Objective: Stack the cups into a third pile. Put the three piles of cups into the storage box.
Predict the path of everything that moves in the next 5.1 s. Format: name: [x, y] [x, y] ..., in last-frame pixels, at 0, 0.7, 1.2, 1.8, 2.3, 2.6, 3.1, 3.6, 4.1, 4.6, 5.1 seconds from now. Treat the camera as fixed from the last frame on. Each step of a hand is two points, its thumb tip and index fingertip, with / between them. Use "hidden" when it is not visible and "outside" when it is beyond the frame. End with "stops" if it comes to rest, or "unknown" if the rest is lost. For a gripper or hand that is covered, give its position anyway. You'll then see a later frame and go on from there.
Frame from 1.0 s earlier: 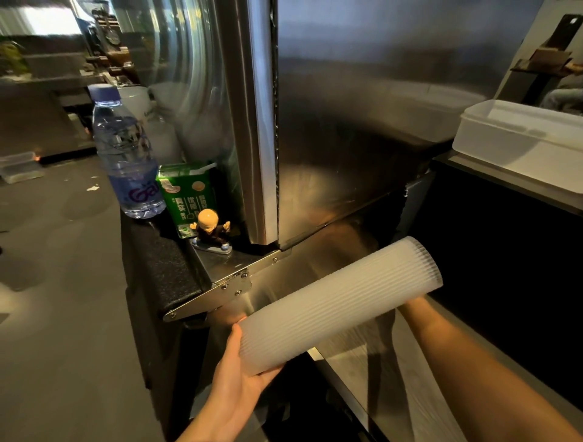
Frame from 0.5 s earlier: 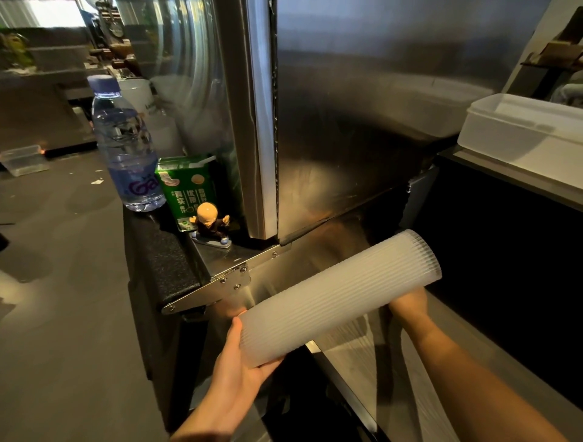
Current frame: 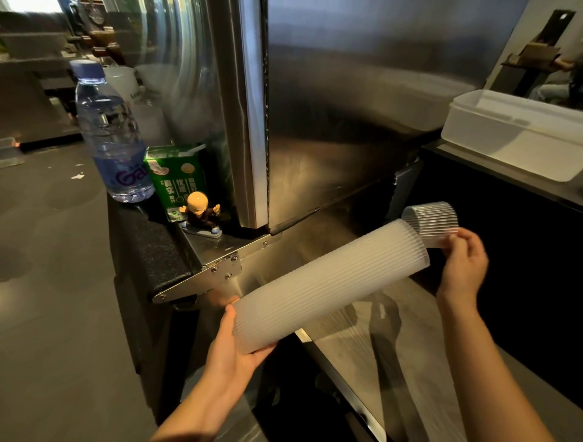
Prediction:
tall stack of ribbed plastic cups: [330, 285] [335, 283] [338, 281] [391, 272] outside outside hidden outside outside stops
left hand: [234, 301]/[248, 295] [238, 298]/[249, 290] [241, 296]/[250, 288] [284, 283]/[301, 285] [542, 300]/[549, 286] outside outside outside outside outside outside
right hand: [452, 236]/[446, 230] [450, 250]/[440, 247] [420, 290]/[426, 262] [351, 310]/[377, 275] outside outside unknown

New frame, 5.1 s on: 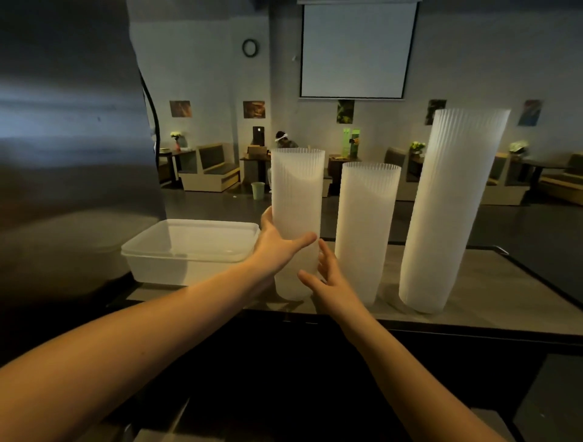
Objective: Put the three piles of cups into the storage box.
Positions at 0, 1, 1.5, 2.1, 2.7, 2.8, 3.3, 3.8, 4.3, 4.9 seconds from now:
tall stack of ribbed plastic cups: [451, 210] [451, 210] [451, 210] [451, 210] [451, 210] [451, 210] [451, 210] [451, 210] [451, 210] [395, 155]
medium stack of ribbed plastic cups: [297, 223] [181, 196] [172, 202] [169, 197] stops
short stack of ribbed plastic cups: [364, 232] [364, 232] [364, 232] [364, 232] [286, 173] [253, 167] [211, 205] [206, 198] stops
left hand: [314, 233]/[274, 203] [198, 203]/[162, 180] [183, 208]/[154, 193] [334, 246]/[317, 218] [275, 196]/[263, 166] [241, 188]/[229, 159] [202, 215]/[195, 191] [230, 209]/[212, 173] [426, 255]/[397, 214] [372, 219]/[352, 175]
right hand: [294, 266]/[316, 234] [188, 229]/[205, 211] [186, 225]/[197, 205] [347, 271]/[385, 234] [271, 211]/[304, 169] [239, 204]/[268, 164] [207, 233]/[229, 205] [240, 233]/[260, 194] [440, 242]/[491, 203] [363, 216]/[400, 178]

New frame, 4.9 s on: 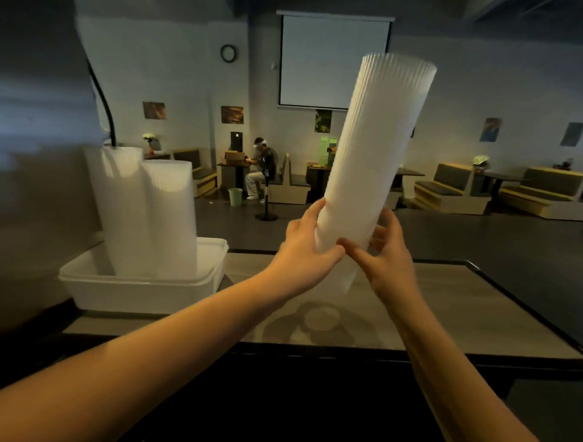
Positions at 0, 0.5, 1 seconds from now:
tall stack of ribbed plastic cups: [369, 173] [193, 150] [190, 197]
left hand: [345, 242]/[325, 193] [184, 211]/[158, 169] [182, 255]/[159, 217]
right hand: [336, 238]/[374, 197] [176, 212]/[216, 170] [173, 259]/[212, 217]

